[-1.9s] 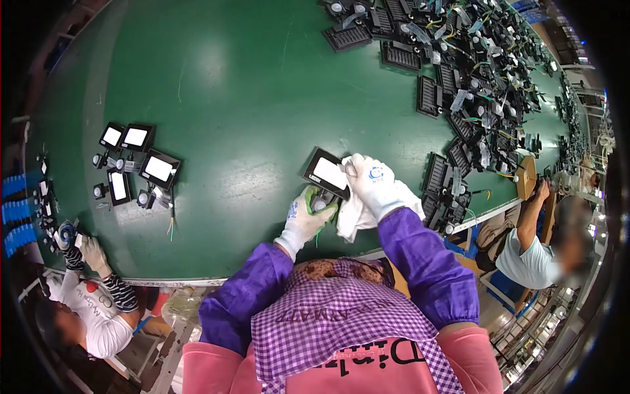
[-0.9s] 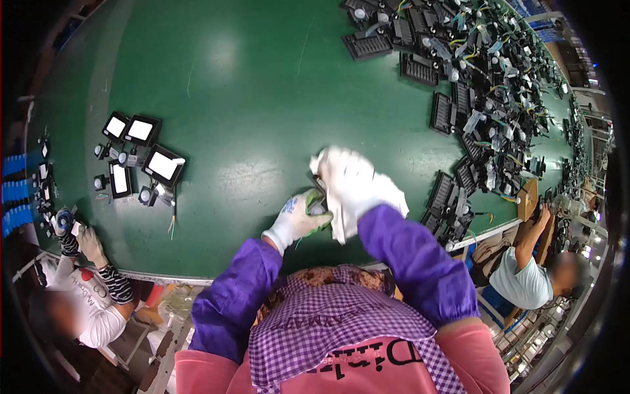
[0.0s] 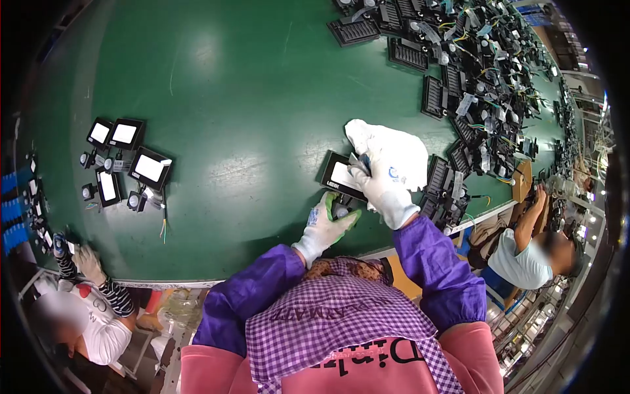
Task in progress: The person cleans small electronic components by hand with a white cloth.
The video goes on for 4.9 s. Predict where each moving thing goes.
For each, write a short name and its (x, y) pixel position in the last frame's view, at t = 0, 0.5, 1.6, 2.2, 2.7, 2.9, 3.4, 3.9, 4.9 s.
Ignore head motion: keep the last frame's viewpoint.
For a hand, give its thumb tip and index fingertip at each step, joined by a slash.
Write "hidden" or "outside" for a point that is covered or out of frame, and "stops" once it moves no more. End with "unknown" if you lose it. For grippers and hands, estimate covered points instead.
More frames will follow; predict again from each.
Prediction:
black sensor floodlight: (345, 177) (348, 174) (350, 165) (353, 165) (351, 174) (351, 179) (352, 179) (355, 179) (339, 188)
small blue scraper tool: (362, 163) (368, 164) (359, 163) (357, 160) (366, 156) (372, 176) (360, 152) (374, 164) (340, 147)
left hand: (358, 214)/(345, 199) (371, 215)/(356, 195) (374, 216)/(371, 196) (369, 213)/(372, 201) (370, 212)/(359, 194) (364, 218)/(354, 199) (360, 216)/(352, 199) (361, 217)/(353, 202) (316, 215)/(318, 200)
right hand: (356, 168)/(358, 143) (361, 172)/(363, 156) (347, 172)/(350, 164) (346, 172)/(350, 160) (358, 159)/(361, 161) (367, 167)/(369, 172) (350, 153)/(355, 154) (364, 162)/(369, 168) (335, 164)/(347, 156)

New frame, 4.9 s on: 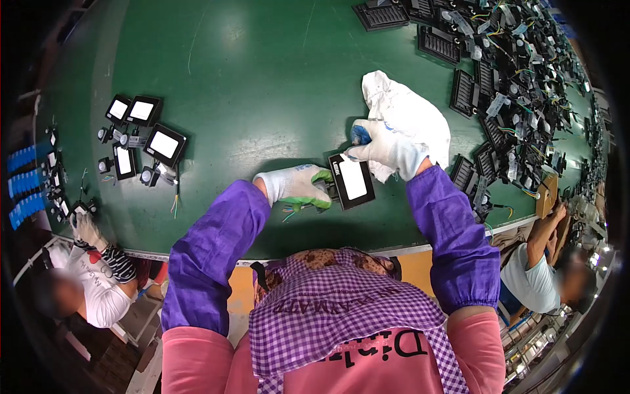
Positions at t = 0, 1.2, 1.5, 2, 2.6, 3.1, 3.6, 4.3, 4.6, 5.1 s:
white cloth: (408, 116) (388, 135) (370, 209) (352, 187) (375, 175) (392, 231) (424, 276) (440, 189) (442, 199) (421, 212)
black sensor floodlight: (351, 179) (350, 177) (340, 166) (341, 184) (356, 174) (336, 173) (200, 153) stops
black sensor floodlight: (465, 205) (465, 205) (465, 205) (465, 205) (465, 205) (465, 205) (465, 205) (423, 166) (376, 138) (388, 170)
black sensor floodlight: (462, 174) (462, 174) (462, 174) (462, 174) (462, 174) (462, 174) (462, 174) (397, 98) (365, 55) (365, 55)
black sensor floodlight: (482, 209) (482, 209) (482, 209) (482, 209) (482, 209) (482, 209) (482, 209) (433, 145) (399, 113) (399, 113)
left hand: (327, 205)/(331, 189) (335, 205)/(333, 184) (336, 204)/(334, 182) (339, 203)/(337, 188) (341, 200)/(340, 187) (314, 200)/(314, 181) (383, 216)/(394, 184) (396, 191)/(409, 178) (373, 130)/(366, 113) (380, 173)/(375, 148)
right hand: (352, 153)/(365, 146) (388, 106)/(395, 100) (324, 179)/(331, 168) (343, 169)/(352, 158) (370, 149)/(377, 150) (386, 200)/(391, 198) (442, 259)/(440, 258) (456, 161)/(448, 162) (459, 169)/(454, 170) (438, 183)/(435, 186)

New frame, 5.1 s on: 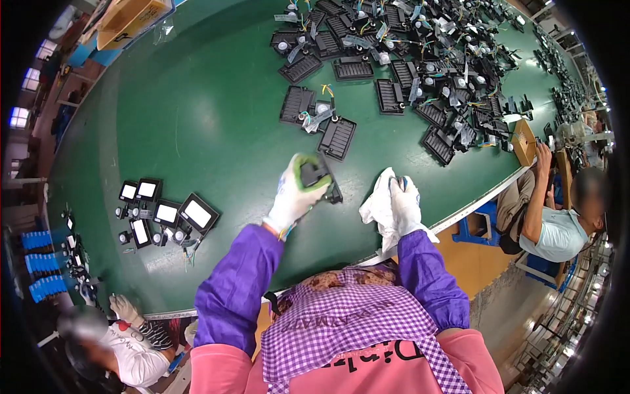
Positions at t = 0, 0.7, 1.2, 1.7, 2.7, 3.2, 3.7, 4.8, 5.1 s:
white cloth: (382, 207) (374, 218) (386, 215) (360, 236) (354, 203) (334, 205) (339, 200) (365, 214) (349, 219)
black sensor floodlight: (319, 177) (313, 204) (330, 203) (330, 202) (314, 200) (307, 199) (307, 209) (312, 212) (309, 214)
left hand: (324, 185)/(313, 169) (287, 223)/(283, 216) (334, 235)/(325, 222) (339, 235)/(332, 226) (328, 228)/(319, 208) (321, 228)/(315, 206) (322, 227)/(317, 209) (308, 236)/(305, 218) (308, 235)/(306, 215)
right hand: (392, 179)/(395, 184) (356, 200)/(363, 191) (355, 210)/(365, 205) (349, 201)/(354, 201) (306, 195)/(312, 192) (313, 173)/(316, 175) (301, 196)/(306, 192) (361, 189)/(364, 180) (312, 193)/(320, 190)

